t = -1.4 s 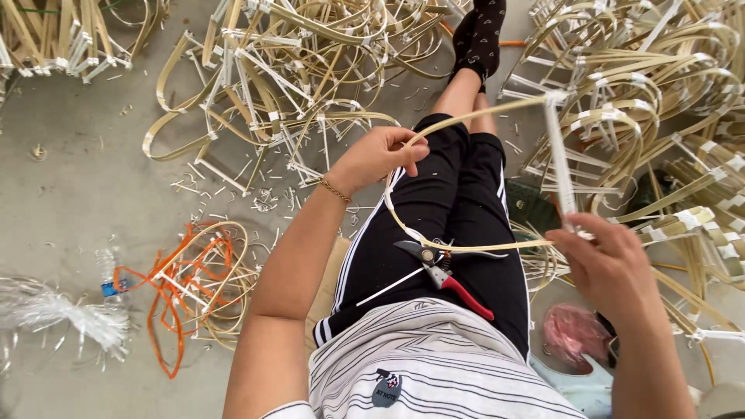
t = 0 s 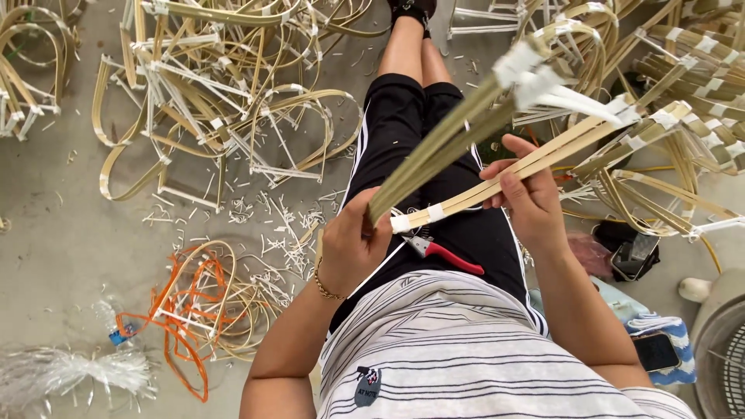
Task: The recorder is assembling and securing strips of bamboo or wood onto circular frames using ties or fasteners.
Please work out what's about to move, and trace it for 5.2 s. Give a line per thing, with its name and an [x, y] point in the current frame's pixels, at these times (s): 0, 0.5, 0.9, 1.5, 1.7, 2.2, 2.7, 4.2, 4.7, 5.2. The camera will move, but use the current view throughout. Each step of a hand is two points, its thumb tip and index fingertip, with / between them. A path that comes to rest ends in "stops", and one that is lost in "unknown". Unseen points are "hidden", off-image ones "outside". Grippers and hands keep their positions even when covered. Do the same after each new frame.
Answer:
U-shaped bamboo frame with white crossbars: [501, 151] [436, 179] [422, 185] outside stops
U-shaped bamboo frame with white crossbars: hidden hidden hidden [674, 121] [662, 116] [613, 102] [453, 155] [497, 175] [488, 201] [510, 199]
left hand: [386, 211]/[377, 189] [362, 170]/[363, 153] [365, 171]/[374, 161] [350, 150]/[349, 141] [369, 171]/[368, 164] [394, 173]/[394, 160] [401, 174]/[392, 173] [358, 195]/[342, 170] [364, 205]/[340, 176] [386, 216]/[378, 192]
right hand: [509, 174]/[509, 141] [474, 245]/[472, 201] [461, 253]/[460, 201] [599, 150]/[633, 140] [634, 125]/[660, 129] [561, 155]/[576, 145] [435, 250]/[423, 235] [491, 190]/[491, 162] [487, 204]/[490, 162] [509, 179]/[505, 143]

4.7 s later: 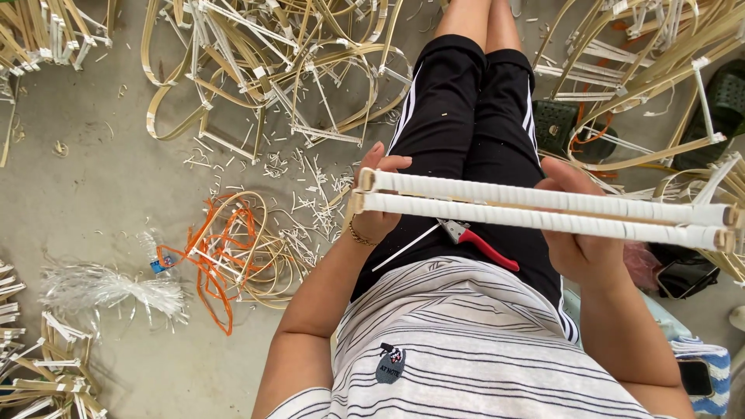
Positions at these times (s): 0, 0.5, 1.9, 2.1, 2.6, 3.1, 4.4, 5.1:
U-shaped bamboo frame with white crossbars: [541, 207] [569, 209] [463, 83] [451, 81] [459, 87] [484, 100] [497, 124] [515, 157]
red and dark gray lighter: hidden hidden hidden hidden hidden [593, 220] [553, 145] [486, 151]
left hand: [400, 186]/[379, 152] [422, 204]/[417, 178] [465, 196]/[477, 184] [455, 181]/[468, 171] [457, 182]/[468, 170] [454, 183]/[463, 163] [436, 177]/[442, 151] [444, 205]/[465, 183]
right hand: [539, 208]/[552, 162] [570, 181]/[574, 139] [613, 181]/[613, 171] [590, 232]/[588, 228] [520, 238]/[534, 241] [593, 220]/[603, 204] [538, 151]/[522, 149] [481, 156]/[474, 152]

